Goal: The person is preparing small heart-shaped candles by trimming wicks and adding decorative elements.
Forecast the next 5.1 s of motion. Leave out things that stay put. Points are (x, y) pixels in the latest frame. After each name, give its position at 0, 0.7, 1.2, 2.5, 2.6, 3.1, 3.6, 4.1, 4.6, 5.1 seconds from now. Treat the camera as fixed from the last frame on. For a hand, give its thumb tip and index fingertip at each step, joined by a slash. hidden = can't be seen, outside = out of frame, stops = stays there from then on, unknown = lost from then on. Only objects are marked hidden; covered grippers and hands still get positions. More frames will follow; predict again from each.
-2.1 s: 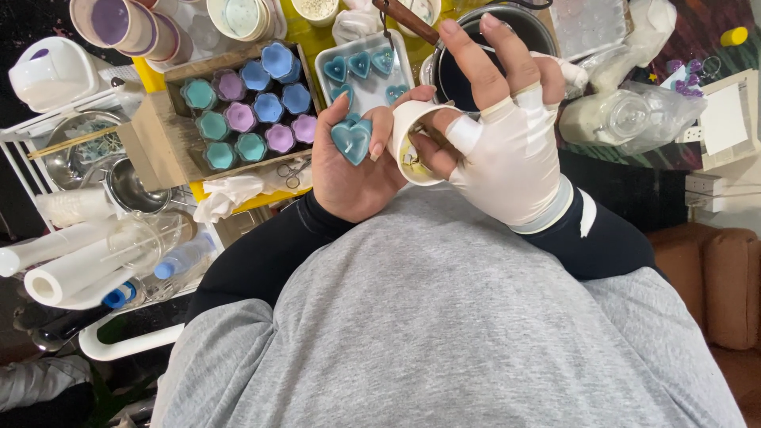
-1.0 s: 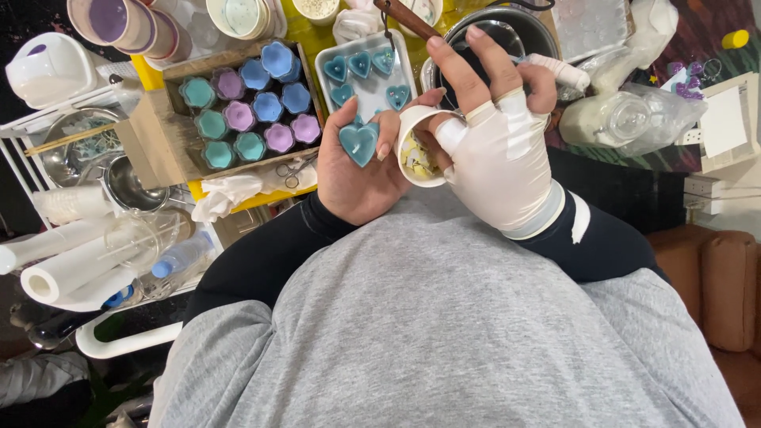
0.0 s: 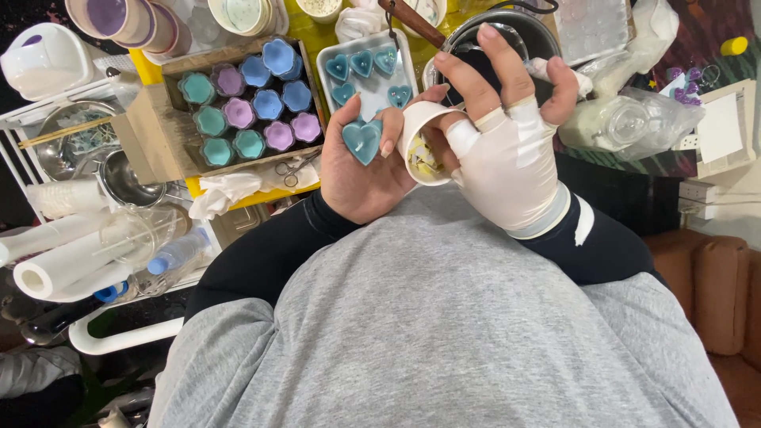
blue heart-shaped candle: (363, 140) (395, 106) (409, 98) (390, 129) (390, 128) (392, 125) (392, 124) (390, 127) (392, 128) (395, 122)
white paper cup of gold flakes: (433, 144) (472, 118) (484, 107) (465, 142) (466, 141) (470, 133) (469, 130) stops
tiny white decorative bead: hidden hidden hidden (400, 171) (399, 170) (403, 168) (403, 167) (403, 168) (412, 170) (415, 164)
left hand: (351, 92)/(378, 153) (374, 54)/(415, 121) (374, 62)/(425, 114) (365, 76)/(409, 141) (365, 76)/(409, 141) (368, 76)/(415, 136) (368, 76)/(416, 131) (368, 81)/(414, 132) (372, 84)/(417, 132) (378, 81)/(419, 132)
right hand: (452, 131)/(457, 122) (462, 122)/(470, 108) (446, 168)/(448, 151) (501, 143)/(494, 122) (500, 150)/(497, 125) (496, 124)/(499, 111) (499, 127)/(502, 109) (484, 115)/(478, 95) (493, 102)/(482, 71) (506, 109)/(502, 101)

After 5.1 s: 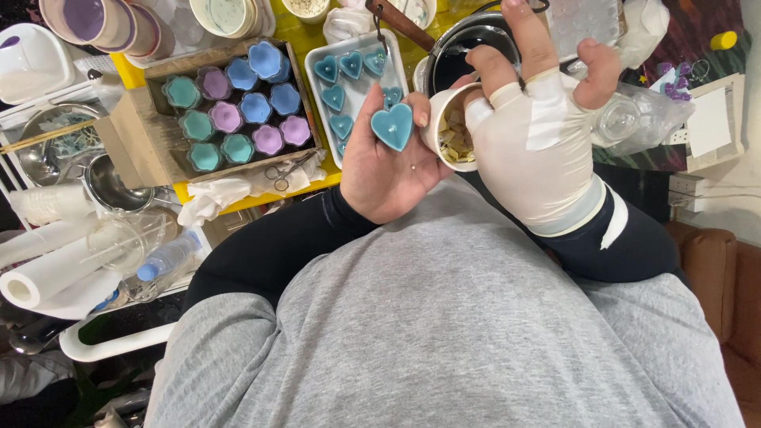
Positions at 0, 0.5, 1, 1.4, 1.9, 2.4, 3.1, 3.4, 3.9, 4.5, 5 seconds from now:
blue heart-shaped candle: (392, 125) (403, 138) (390, 124) (386, 124) (383, 132) (371, 138) (378, 143) (366, 145) stops
white paper cup of gold flakes: (465, 126) (474, 155) (461, 130) (454, 127) (456, 144) (447, 146) (444, 167) (444, 149) (440, 160) stops
left hand: (374, 84)/(416, 134) (385, 91)/(430, 141) (365, 80)/(416, 122) (360, 84)/(405, 131) (360, 83)/(408, 137) (339, 86)/(396, 142) (350, 90)/(393, 155) (336, 88)/(386, 146) (334, 91)/(388, 152) (336, 94)/(387, 156) (337, 91)/(383, 161)
right hand: (502, 110)/(498, 102) (507, 125)/(513, 120) (436, 186)/(417, 154) (426, 162)/(421, 147) (470, 125)/(483, 116) (454, 211)/(468, 130) (464, 204)/(466, 162) (441, 198)/(477, 159) (438, 192)/(450, 175) (441, 186)/(465, 178) (444, 206)/(467, 177)

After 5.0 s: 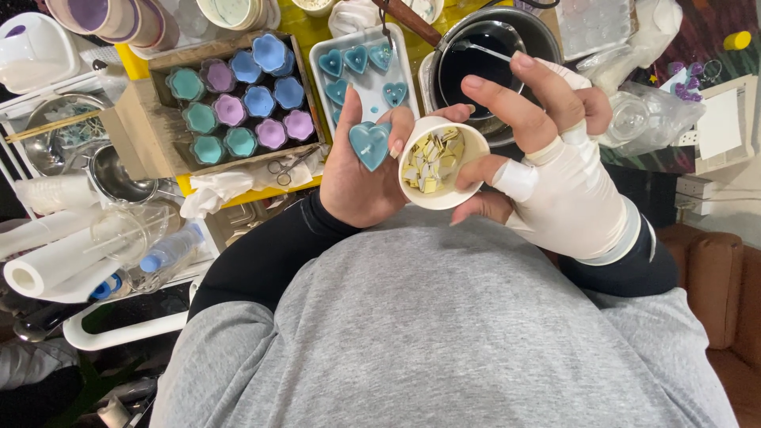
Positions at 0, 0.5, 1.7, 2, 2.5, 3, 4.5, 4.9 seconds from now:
blue heart-shaped candle: (370, 144) (378, 133) (385, 138) (385, 144) (383, 145) (385, 148) (381, 143) (380, 140)
white paper cup of gold flakes: (444, 163) (450, 146) (461, 158) (458, 167) (453, 171) (453, 174) (449, 165) (449, 160)
left hand: (343, 86)/(389, 159) (353, 84)/(400, 137) (363, 78)/(410, 143) (362, 88)/(410, 152) (361, 86)/(401, 156) (364, 92)/(402, 160) (359, 87)/(408, 150) (361, 89)/(398, 150)
right hand: (448, 206)/(473, 178) (457, 210)/(472, 184) (474, 227)/(485, 163) (459, 208)/(474, 171) (462, 194)/(469, 183) (455, 191)/(475, 182) (464, 224)/(480, 198) (465, 212)/(469, 190)

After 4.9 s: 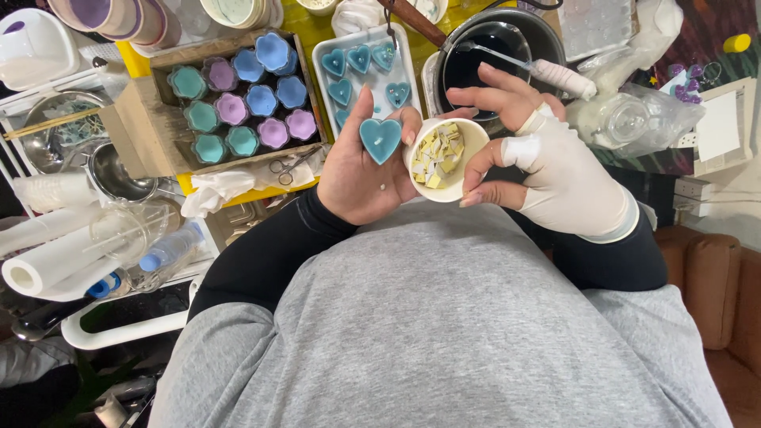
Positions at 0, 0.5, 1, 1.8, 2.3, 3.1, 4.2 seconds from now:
blue heart-shaped candle: (380, 139) (380, 140) (384, 140) (382, 139) (382, 141) (381, 141) (380, 118)
white paper cup of gold flakes: (449, 159) (448, 164) (450, 166) (448, 162) (447, 165) (445, 164) (449, 127)
tiny white decorative bead: (382, 187) (381, 187) (383, 187) (382, 185) (382, 186) (381, 187) (387, 172)
left hand: (361, 87)/(399, 148) (360, 84)/(406, 147) (368, 86)/(406, 149) (363, 85)/(403, 145) (362, 88)/(404, 148) (363, 90)/(403, 147) (359, 75)/(404, 117)
right hand: (466, 211)/(470, 189) (476, 172)/(481, 165) (490, 145)/(481, 151) (450, 220)/(462, 174) (465, 190)/(469, 181) (472, 177)/(472, 172) (429, 198)/(434, 183)

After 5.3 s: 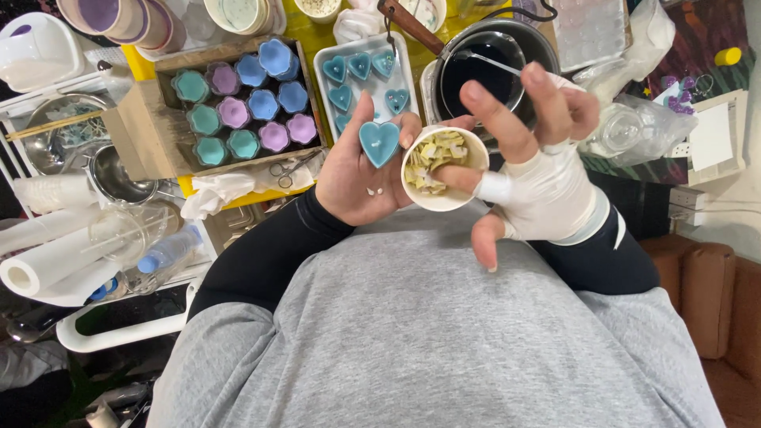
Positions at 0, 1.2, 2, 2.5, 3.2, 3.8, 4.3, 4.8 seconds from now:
right hand: (474, 273)/(443, 175) (452, 263)/(444, 181) (448, 259)/(441, 175) (438, 264)/(439, 181) (453, 273)/(446, 193) (449, 266)/(449, 189) (445, 254)/(448, 180) (437, 241)/(457, 176)

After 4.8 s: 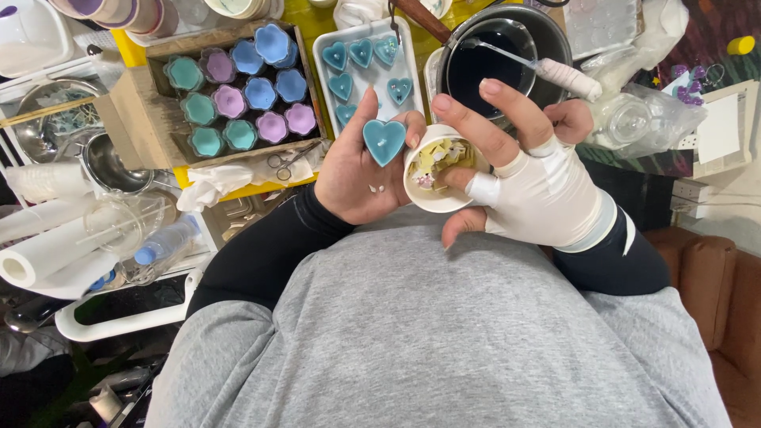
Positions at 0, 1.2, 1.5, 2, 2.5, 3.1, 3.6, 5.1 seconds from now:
white paper cup of gold flakes: (445, 169) (450, 170) (450, 168) (449, 170) (447, 168) (436, 161) (433, 162) (430, 161)
right hand: (439, 240)/(459, 173) (479, 189)/(483, 174) (463, 173)/(484, 168) (458, 178)/(479, 176) (467, 180)/(475, 174) (458, 178)/(470, 175) (454, 171)/(458, 162) (448, 177)/(442, 160)

